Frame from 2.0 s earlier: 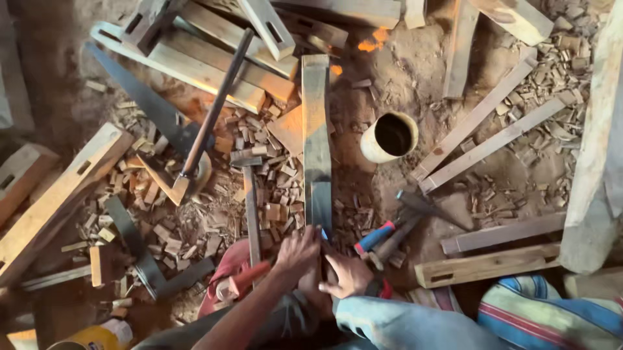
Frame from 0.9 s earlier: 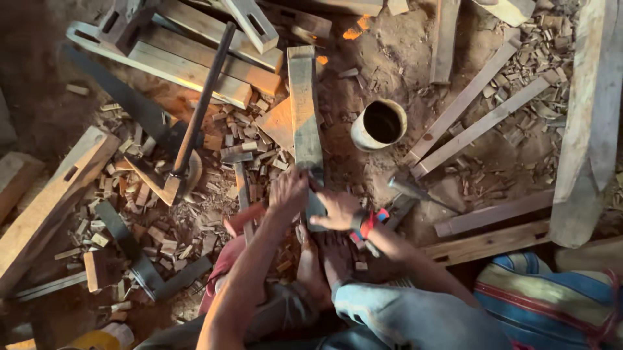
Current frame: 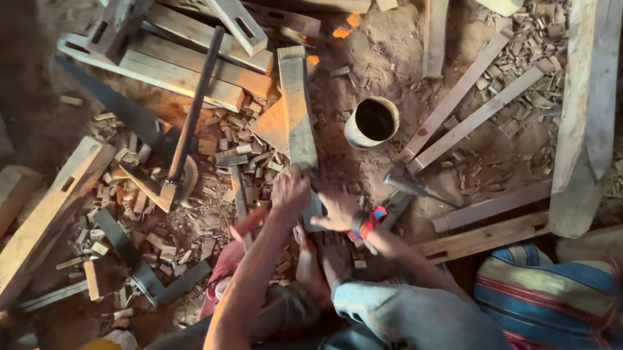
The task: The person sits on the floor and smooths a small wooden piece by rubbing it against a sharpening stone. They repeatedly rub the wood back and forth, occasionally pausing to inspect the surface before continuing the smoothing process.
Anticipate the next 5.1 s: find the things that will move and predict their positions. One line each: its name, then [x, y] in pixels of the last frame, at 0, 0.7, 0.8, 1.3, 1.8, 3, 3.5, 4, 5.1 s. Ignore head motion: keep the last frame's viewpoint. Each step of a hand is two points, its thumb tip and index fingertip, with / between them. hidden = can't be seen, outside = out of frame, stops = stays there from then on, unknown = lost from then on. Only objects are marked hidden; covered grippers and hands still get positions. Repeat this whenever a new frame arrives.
chisel with reddish wooden handle: [263, 214] [263, 263] [264, 247] [267, 225] [268, 205] [269, 246] [268, 243] [269, 234] [264, 205]
left hand: [305, 194]/[307, 179] [307, 237]/[316, 207] [313, 216]/[316, 196] [309, 197]/[308, 180] [309, 184]/[309, 173] [315, 206]/[313, 186] [313, 207]/[313, 186] [312, 204]/[312, 195] [307, 187]/[306, 173]
right hand: [315, 231]/[322, 205] [321, 264]/[322, 222] [315, 248]/[314, 217] [312, 230]/[315, 197] [318, 222]/[322, 194] [320, 244]/[318, 202] [318, 241]/[318, 203] [318, 233]/[318, 200] [314, 221]/[316, 191]

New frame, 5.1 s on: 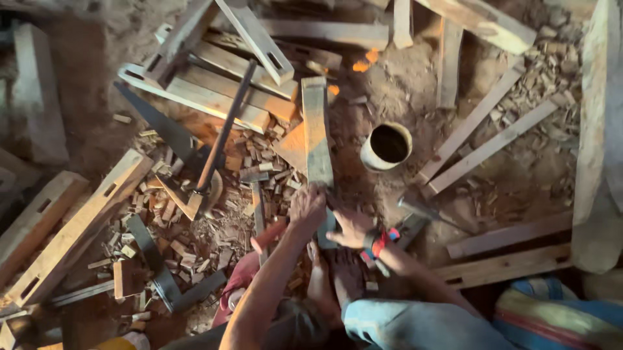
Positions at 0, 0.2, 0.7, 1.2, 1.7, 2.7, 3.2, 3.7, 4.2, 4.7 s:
chisel with reddish wooden handle: [280, 227] [278, 276] [280, 273] [276, 257] [274, 241] [274, 227] [275, 238] [274, 255] [274, 272] [275, 268]
left hand: [322, 212]/[322, 199] [324, 242]/[329, 220] [324, 237]/[326, 218] [322, 240]/[330, 217] [317, 223]/[318, 211] [319, 216]/[320, 209] [321, 222]/[322, 212] [318, 234]/[321, 218] [318, 242]/[329, 223] [316, 243]/[325, 227]
right hand: [328, 246]/[332, 216] [329, 280]/[332, 235] [329, 264]/[332, 226] [329, 267]/[332, 231] [328, 256]/[335, 227] [328, 248]/[335, 225] [330, 254]/[337, 232] [327, 261]/[323, 227] [327, 258]/[328, 221] [328, 267]/[332, 230]

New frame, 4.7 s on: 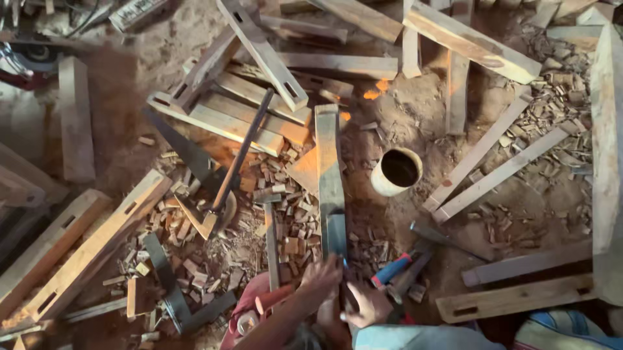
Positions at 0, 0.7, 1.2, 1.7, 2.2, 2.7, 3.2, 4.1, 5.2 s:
chisel with reddish wooden handle: [286, 291] [290, 249] [281, 273] [283, 294] [290, 298] [286, 306] [284, 298] [283, 302] [281, 250]
left hand: [328, 266]/[337, 250] [332, 230]/[334, 220] [332, 250]/[330, 235] [332, 264]/[334, 246] [336, 271]/[338, 249] [333, 275]/[338, 251] [331, 270]/[336, 246] [333, 269]/[333, 246] [331, 240]/[331, 227]
right hand: [340, 291]/[345, 253] [334, 263]/[341, 240] [337, 270]/[341, 252] [338, 284]/[340, 246] [341, 303]/[345, 265] [342, 309]/[346, 268] [336, 308]/[341, 262] [329, 282]/[337, 256] [334, 278]/[342, 252]

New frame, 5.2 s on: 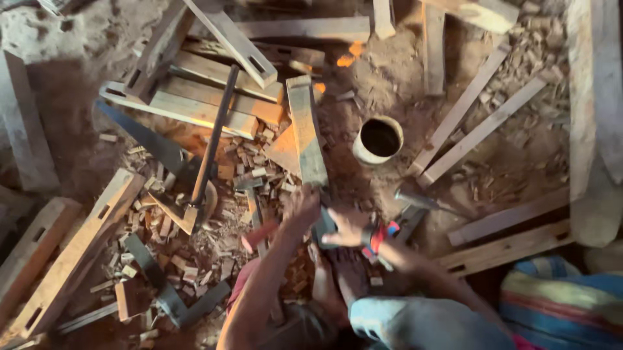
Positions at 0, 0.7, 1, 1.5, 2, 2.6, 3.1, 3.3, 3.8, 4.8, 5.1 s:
chisel with reddish wooden handle: [271, 229] [274, 273] [273, 267] [274, 287] [276, 291] [277, 252] [278, 232] [284, 271] [284, 283] [276, 280] [271, 259]
left hand: [319, 214]/[318, 201] [320, 242]/[323, 218] [322, 235]/[318, 224] [320, 248]/[324, 228] [320, 245]/[321, 223] [322, 224]/[320, 209] [316, 214]/[318, 202] [322, 232]/[321, 215] [325, 239]/[323, 221] [319, 248]/[322, 228] [314, 230]/[314, 214]
right hand: [326, 250]/[332, 224] [324, 260]/[328, 227] [324, 270]/[328, 223] [328, 278]/[330, 236] [327, 278]/[327, 232] [329, 255]/[332, 229] [322, 243]/[329, 219] [328, 258]/[326, 218] [331, 270]/[329, 229] [329, 275]/[325, 232] [324, 254]/[322, 219]

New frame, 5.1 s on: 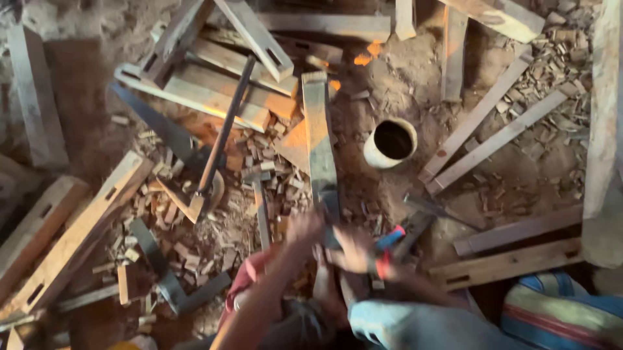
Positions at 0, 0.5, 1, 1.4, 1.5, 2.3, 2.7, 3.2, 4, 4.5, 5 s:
chisel with reddish wooden handle: [273, 255] [276, 274] [296, 173] [328, 208] [334, 212] [350, 216] [353, 220] [351, 221] [343, 221] [277, 226] [275, 252]
left hand: [317, 229]/[318, 214] [321, 237]/[326, 214] [302, 176]/[302, 167] [317, 203]/[337, 203] [324, 207]/[343, 212] [338, 219]/[350, 229] [340, 222]/[358, 233] [338, 224]/[356, 233] [331, 223]/[349, 228] [327, 215]/[322, 202] [323, 235]/[322, 227]
right hand: [326, 255]/[327, 219] [329, 269]/[327, 225] [322, 184]/[331, 148] [346, 191]/[337, 192] [348, 192]/[343, 197] [357, 224]/[362, 205] [356, 221]/[353, 212] [353, 224]/[350, 215] [358, 225]/[359, 216] [348, 213]/[354, 209] [331, 259]/[327, 235]

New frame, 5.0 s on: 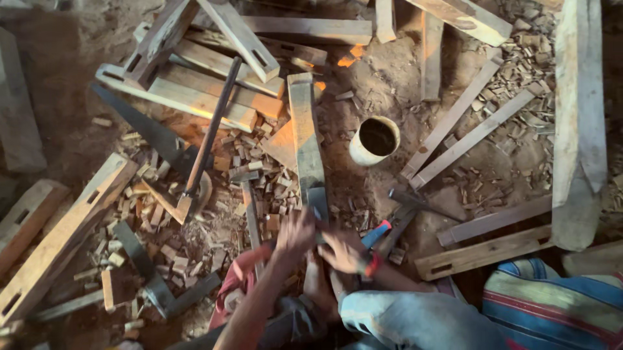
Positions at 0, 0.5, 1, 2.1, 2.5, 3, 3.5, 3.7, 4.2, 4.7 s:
chisel with reddish wooden handle: [265, 253] [263, 260] [265, 272] [260, 231] [262, 251] [265, 240] [261, 231] [269, 269] [268, 279] [271, 271]
left hand: [312, 234]/[310, 226] [309, 239]/[309, 222] [305, 246]/[309, 238] [307, 216]/[314, 211] [305, 219]/[304, 214] [307, 215]/[307, 204] [308, 219]/[315, 213] [309, 241]/[314, 229] [307, 245]/[319, 232] [315, 240]/[318, 231]
right hand: [320, 257]/[316, 233] [318, 259]/[319, 223] [316, 264]/[317, 226] [314, 239]/[317, 215] [316, 246]/[318, 227] [315, 247]/[324, 224] [310, 245]/[317, 217] [317, 267]/[321, 222] [319, 272]/[322, 230] [320, 266]/[324, 220]

